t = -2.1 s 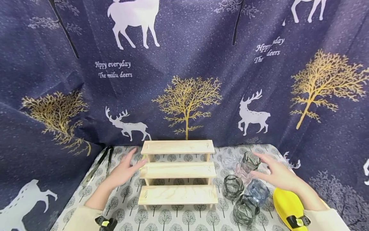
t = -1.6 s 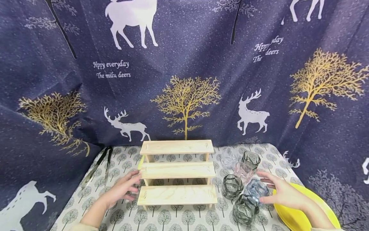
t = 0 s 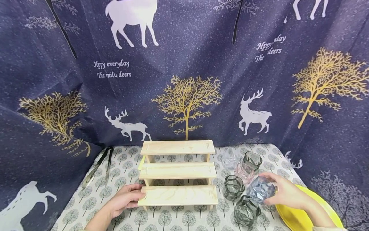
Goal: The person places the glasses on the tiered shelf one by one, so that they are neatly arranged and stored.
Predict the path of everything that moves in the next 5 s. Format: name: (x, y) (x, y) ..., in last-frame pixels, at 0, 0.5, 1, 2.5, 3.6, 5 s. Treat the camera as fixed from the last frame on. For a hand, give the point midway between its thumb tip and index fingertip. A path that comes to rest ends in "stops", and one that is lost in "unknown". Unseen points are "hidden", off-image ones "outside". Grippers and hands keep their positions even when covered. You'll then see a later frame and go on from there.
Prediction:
blue glass: (261, 190) (262, 176) (244, 159) (171, 139) (163, 140) (163, 140)
right hand: (261, 189) (261, 173) (241, 156) (167, 134) (166, 130) (243, 188)

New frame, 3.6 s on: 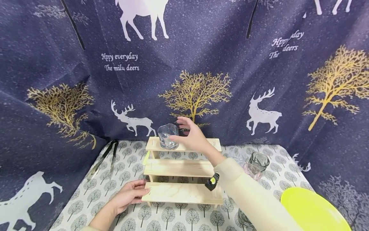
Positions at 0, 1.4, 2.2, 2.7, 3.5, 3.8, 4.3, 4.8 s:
smoky gray glass: (246, 221) (246, 221) (255, 213) (255, 213) (256, 202) (253, 192) (239, 168) (219, 146)
right hand: (173, 127) (250, 189) (251, 212) (252, 213) (253, 203) (249, 191) (235, 167) (217, 144)

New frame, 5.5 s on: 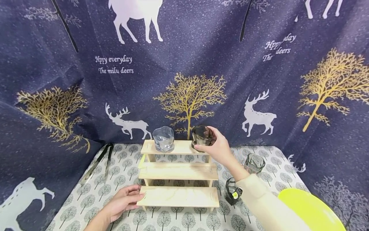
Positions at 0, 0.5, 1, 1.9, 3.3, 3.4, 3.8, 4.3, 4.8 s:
smoky gray glass: (233, 188) (233, 188) (233, 188) (233, 188) (236, 190) (236, 190) (236, 187) (236, 177) (231, 172)
right hand: (200, 136) (198, 137) (200, 136) (225, 164) (231, 188) (231, 189) (232, 185) (231, 177) (226, 171)

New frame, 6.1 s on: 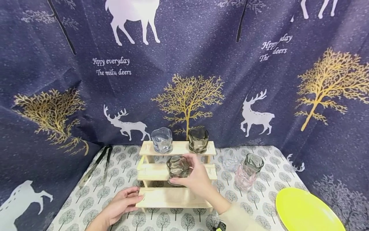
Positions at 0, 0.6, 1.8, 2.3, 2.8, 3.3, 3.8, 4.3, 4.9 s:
smoky gray glass: (178, 168) (163, 166) stops
pink glass: (245, 178) (245, 178) (245, 178) (245, 178) (246, 175) (246, 176) (245, 176) (243, 173) (237, 167)
right hand: (175, 168) (160, 167) (187, 171) (228, 168) (244, 172) (245, 176) (245, 176) (242, 172) (235, 166)

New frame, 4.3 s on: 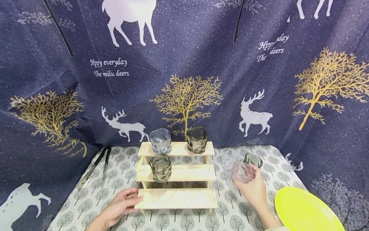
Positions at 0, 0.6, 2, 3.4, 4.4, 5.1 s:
pink glass: (242, 173) (235, 167) (199, 166) stops
right hand: (241, 172) (233, 167) (197, 168) (220, 159) (230, 155) (233, 160)

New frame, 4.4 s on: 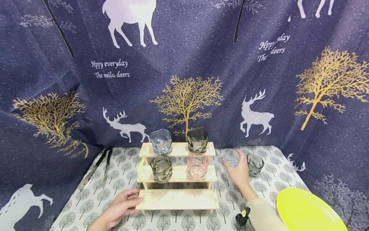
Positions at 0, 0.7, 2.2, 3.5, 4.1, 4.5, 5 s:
clear glass: (231, 158) (232, 160) (235, 172) (208, 194) (175, 195) (163, 196) (161, 196)
right hand: (231, 155) (234, 160) (235, 172) (206, 197) (173, 198) (162, 198) (159, 197)

